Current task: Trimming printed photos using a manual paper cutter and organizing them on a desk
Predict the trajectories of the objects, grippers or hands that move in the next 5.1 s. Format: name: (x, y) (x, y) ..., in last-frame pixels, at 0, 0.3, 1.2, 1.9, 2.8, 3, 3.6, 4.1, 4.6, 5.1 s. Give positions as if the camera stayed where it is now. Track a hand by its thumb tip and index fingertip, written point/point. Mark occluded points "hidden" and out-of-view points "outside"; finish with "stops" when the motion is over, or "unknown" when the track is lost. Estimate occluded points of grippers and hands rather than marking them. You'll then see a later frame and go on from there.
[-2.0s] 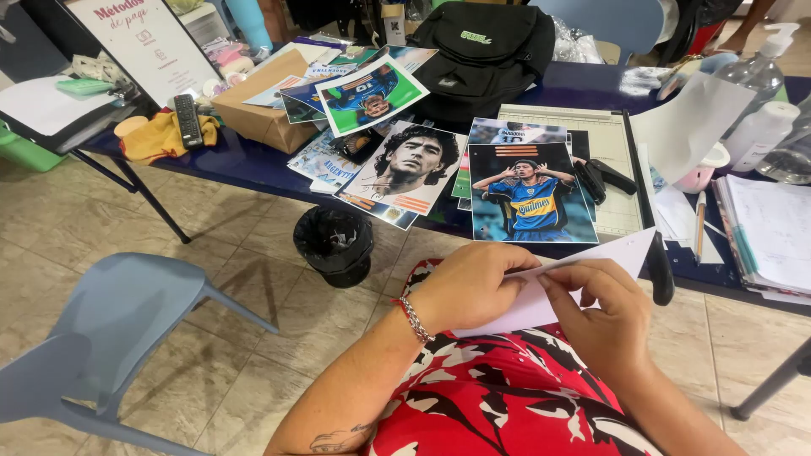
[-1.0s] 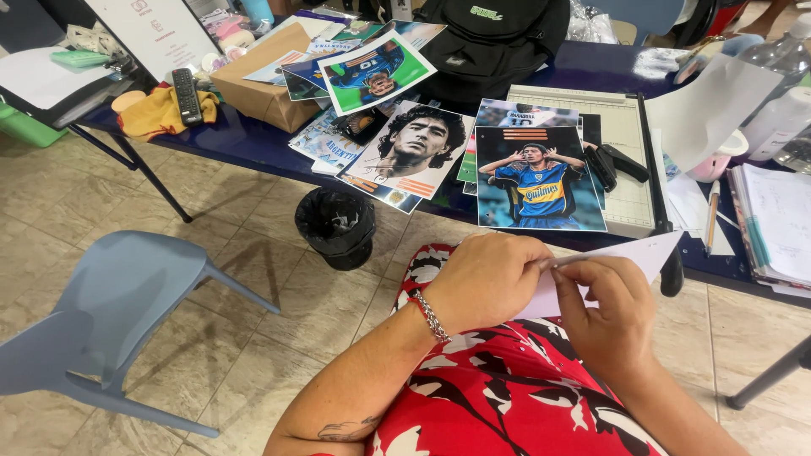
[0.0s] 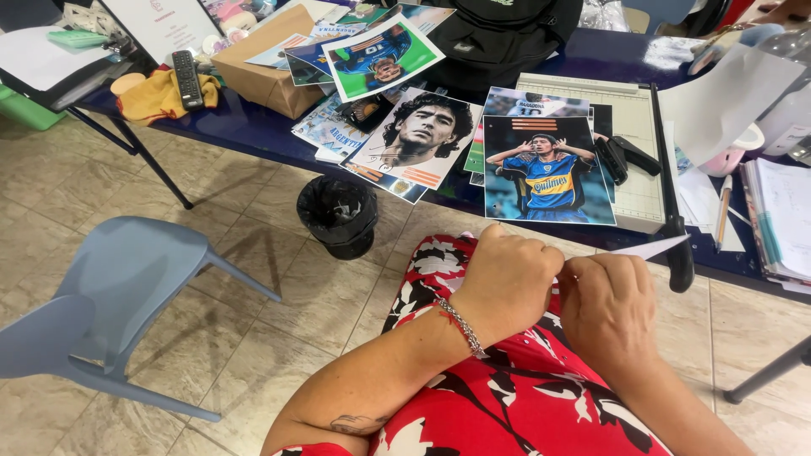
photo of crouching footballer with child: (608, 257) (611, 256) (552, 246) (563, 267) (585, 269) (581, 269) (595, 265) (575, 285) (577, 278) (575, 289)
left hand: (538, 272)/(544, 281) (533, 275)/(542, 283) (509, 251)/(498, 258) (536, 254)/(532, 242) (582, 260)/(603, 245) (582, 261)/(598, 246) (580, 266)/(601, 256) (578, 261)/(600, 263) (568, 277)/(579, 272) (565, 275)/(566, 279)
right hand: (583, 272)/(571, 269) (581, 280)/(565, 274) (626, 269)/(635, 280) (620, 258)/(641, 224) (599, 246)/(605, 255) (604, 246)/(606, 260) (605, 252)/(605, 260) (600, 254)/(604, 259) (595, 257)/(596, 262) (588, 266)/(587, 267)

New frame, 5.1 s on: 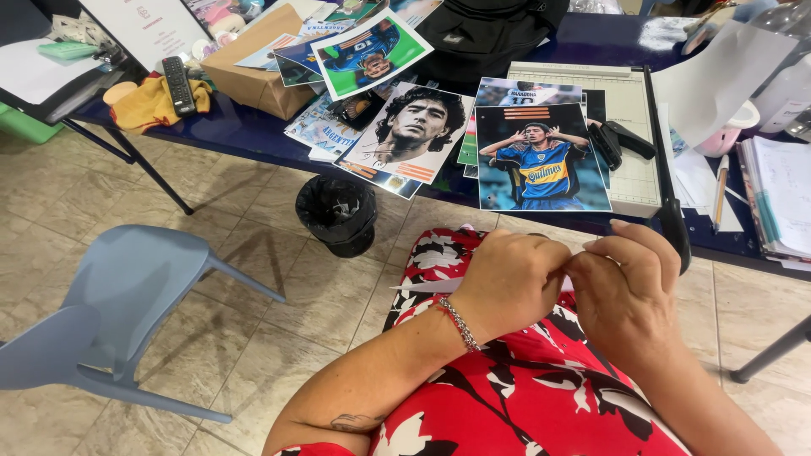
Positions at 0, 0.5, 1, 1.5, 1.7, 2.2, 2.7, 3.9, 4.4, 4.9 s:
photo of crouching footballer with child: (565, 281) (541, 276) (528, 276) (559, 236) (567, 185) (552, 180) (601, 179) stops
black-and-white portrait photo: (409, 132) (409, 132) (409, 132) (409, 132) (409, 132) (409, 132) (413, 103) (499, 136) (492, 152) (489, 183)
left hand: (556, 267)/(557, 271) (547, 274)/(551, 275) (545, 270)/(539, 265) (525, 295)/(568, 295) (508, 237)/(528, 239) (432, 195)/(436, 155) (402, 129)/(404, 134) (517, 253)/(528, 231) (523, 263)/(530, 248) (528, 272)/(514, 306)
right hand: (577, 258)/(577, 259) (572, 263)/(568, 268) (630, 242)/(627, 236) (783, 228)/(641, 191) (648, 213)/(683, 179) (594, 223)/(648, 184) (563, 224)/(596, 195) (560, 247)/(587, 254) (540, 259)/(548, 256) (543, 264)/(549, 261)

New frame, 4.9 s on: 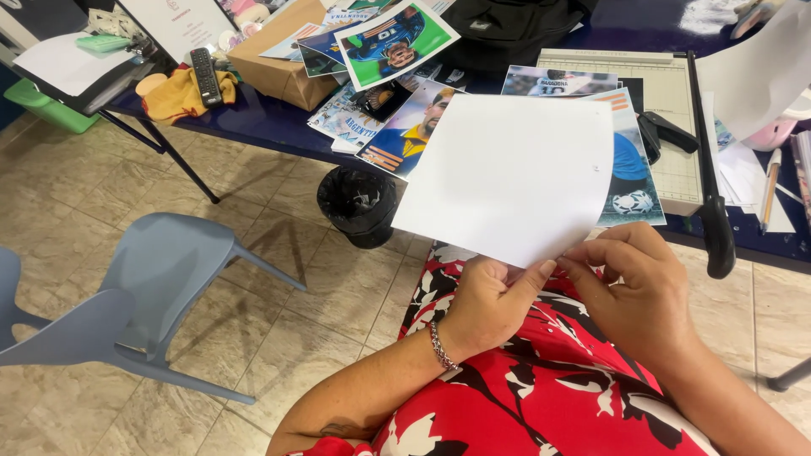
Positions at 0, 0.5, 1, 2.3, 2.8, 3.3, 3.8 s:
black-and-white portrait photo: (513, 175) (511, 183) (522, 174) (693, 165) (711, 243) (594, 257) (651, 214)
left hand: (551, 266)/(535, 300) (553, 268)/(558, 276) (551, 264)/(527, 303) (561, 288)/(577, 273) (567, 282)/(577, 277) (485, 200)/(486, 183) (541, 260)/(550, 233)
right hand: (567, 258)/(574, 255) (572, 259)/(578, 256) (577, 263)/(577, 255) (583, 279)/(588, 281) (620, 258)/(630, 285) (794, 254)/(786, 223) (743, 223)/(764, 258)

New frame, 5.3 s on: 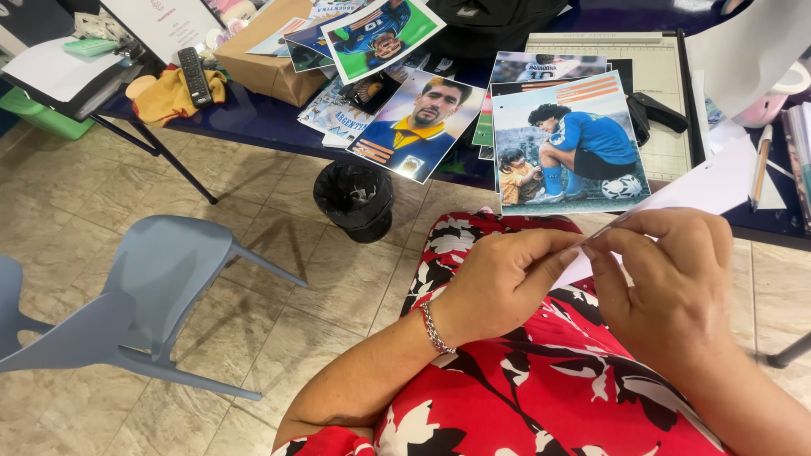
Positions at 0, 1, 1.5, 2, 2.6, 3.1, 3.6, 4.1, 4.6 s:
black-and-white portrait photo: (659, 209) (683, 224) (642, 221) (644, 212) (647, 202) (630, 231) (646, 230) (621, 225) (620, 212)
left hand: (572, 255)/(586, 244) (573, 260)/(590, 248) (556, 265)/(572, 254) (558, 241)/(538, 263) (554, 245)/(568, 241) (558, 245)/(540, 259) (527, 232)/(529, 210) (550, 222)/(561, 223) (558, 240)/(578, 214)
right hand: (596, 237)/(598, 239) (603, 240)/(605, 246) (592, 247)/(591, 253) (591, 251)/(599, 248) (591, 237)/(592, 239) (656, 253)/(670, 262) (742, 192)/(738, 177) (575, 213)/(579, 209) (576, 231)/(587, 229)

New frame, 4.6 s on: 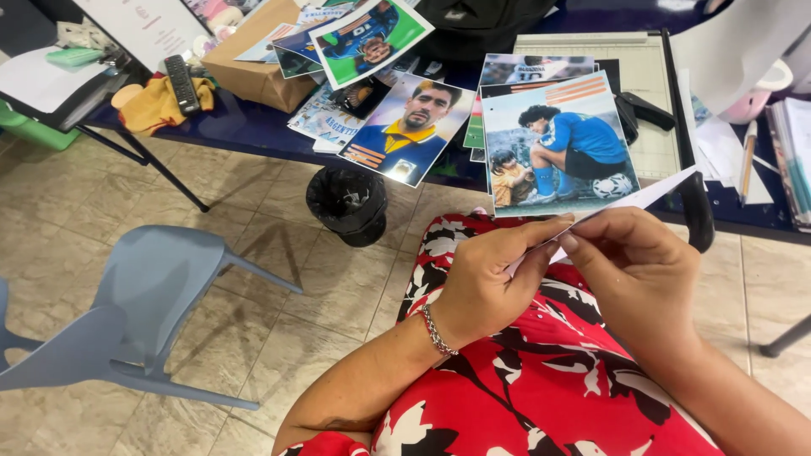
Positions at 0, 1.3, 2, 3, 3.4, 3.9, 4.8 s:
black-and-white portrait photo: (608, 218) (618, 222) (603, 250) (576, 250) (574, 255) (568, 262) (542, 318)
left hand: (548, 247)/(567, 222) (551, 251)/(573, 235) (551, 249)/(571, 243) (566, 262)/(571, 247) (563, 265)/(562, 260) (553, 266)/(558, 265) (473, 299)/(466, 295)
right hand: (566, 237)/(576, 235) (569, 246)/(577, 248) (567, 245)/(580, 250) (586, 251)/(587, 251) (591, 258)/(591, 253) (599, 248)/(607, 260) (577, 300)/(534, 258)

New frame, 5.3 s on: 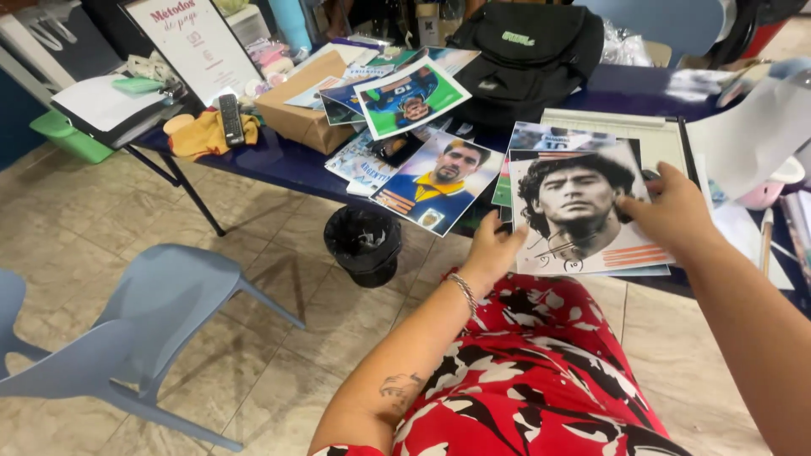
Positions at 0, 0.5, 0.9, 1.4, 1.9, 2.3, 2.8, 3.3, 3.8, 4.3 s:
black-and-white portrait photo: (585, 209) (557, 197) (561, 182) (566, 180) (556, 187) (600, 110) (641, 132) (639, 144) (620, 148) (629, 149)
stack of footballer photos: (564, 137) (564, 137) (564, 137) (564, 137) (610, 178) (649, 83) (639, 127) (639, 144) (612, 150) (626, 152)
black handheld hole punch: (651, 181) (651, 181) (648, 179) (672, 169) (705, 178) hidden hidden hidden hidden hidden
left hand: (524, 225)/(495, 211) (515, 236)/(506, 220) (515, 203)/(491, 194) (526, 181)/(509, 172) (528, 181)/(519, 169) (569, 138)/(555, 120) (596, 142)/(564, 120) (582, 146)/(564, 130) (550, 177)/(549, 197) (413, 215)/(426, 200)
right hand: (622, 201)/(652, 173) (616, 220)/(628, 197) (618, 218)/(626, 195) (654, 185)/(684, 166) (582, 192)/(630, 163) (654, 137)/(680, 124) (671, 131)/(717, 113) (663, 150)/(700, 142) (651, 174)/(681, 168) (646, 175)/(670, 170)

